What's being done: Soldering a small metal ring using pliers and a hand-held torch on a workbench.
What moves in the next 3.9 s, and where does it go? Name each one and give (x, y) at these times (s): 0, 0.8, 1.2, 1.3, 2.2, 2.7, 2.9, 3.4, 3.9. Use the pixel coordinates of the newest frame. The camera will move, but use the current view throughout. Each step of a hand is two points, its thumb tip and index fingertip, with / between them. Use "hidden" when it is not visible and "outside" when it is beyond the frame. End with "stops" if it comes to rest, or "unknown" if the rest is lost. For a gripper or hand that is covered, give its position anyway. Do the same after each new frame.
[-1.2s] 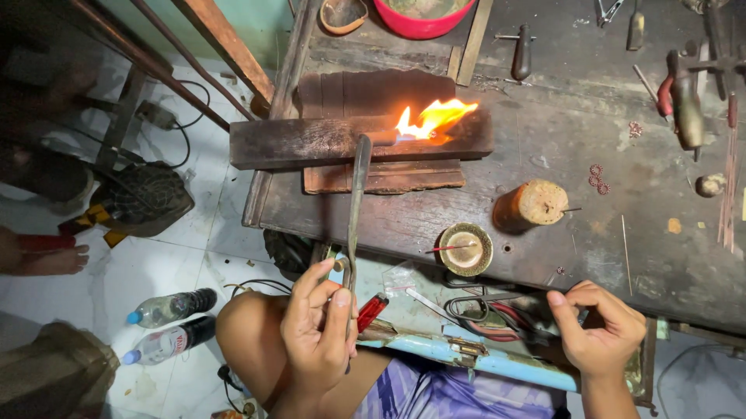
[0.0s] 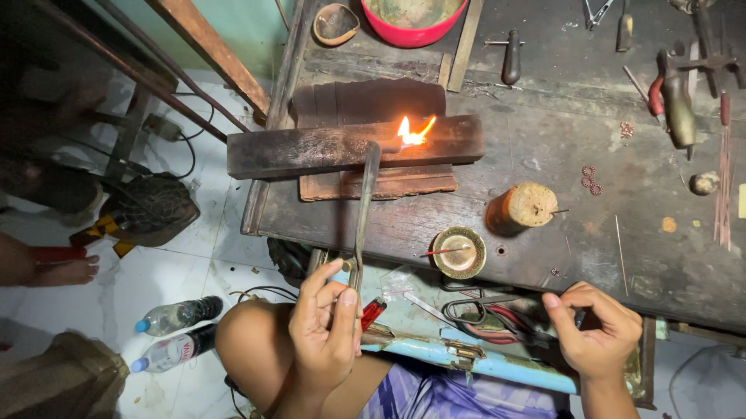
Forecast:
hand-held gas torch: (361, 227) (339, 218) (467, 259) (474, 258) (456, 252) (455, 250) (452, 247) (450, 246) (445, 243)
left hand: (350, 296)/(341, 264) (321, 274)/(313, 238) (409, 321)/(437, 300) (421, 324)/(456, 301) (419, 316)/(451, 291) (420, 313)/(451, 291) (415, 309)/(447, 286) (412, 309)/(446, 284) (402, 309)/(442, 279)

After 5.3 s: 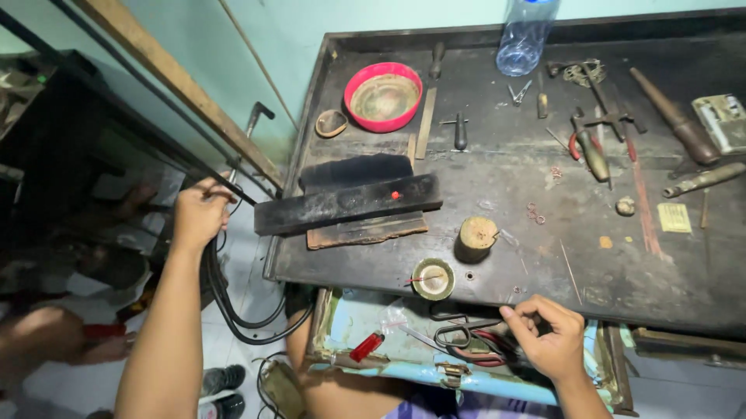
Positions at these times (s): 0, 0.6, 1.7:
hand-held gas torch: (234, 170) (280, 182) (294, 172)
light blue workbench drawer: (457, 343) (458, 342) (459, 377)
left hand: (227, 193)/(232, 182) (263, 227)/(266, 230) (378, 362)/(385, 370)
right hand: (506, 307)/(519, 326) (468, 357)/(473, 349) outside

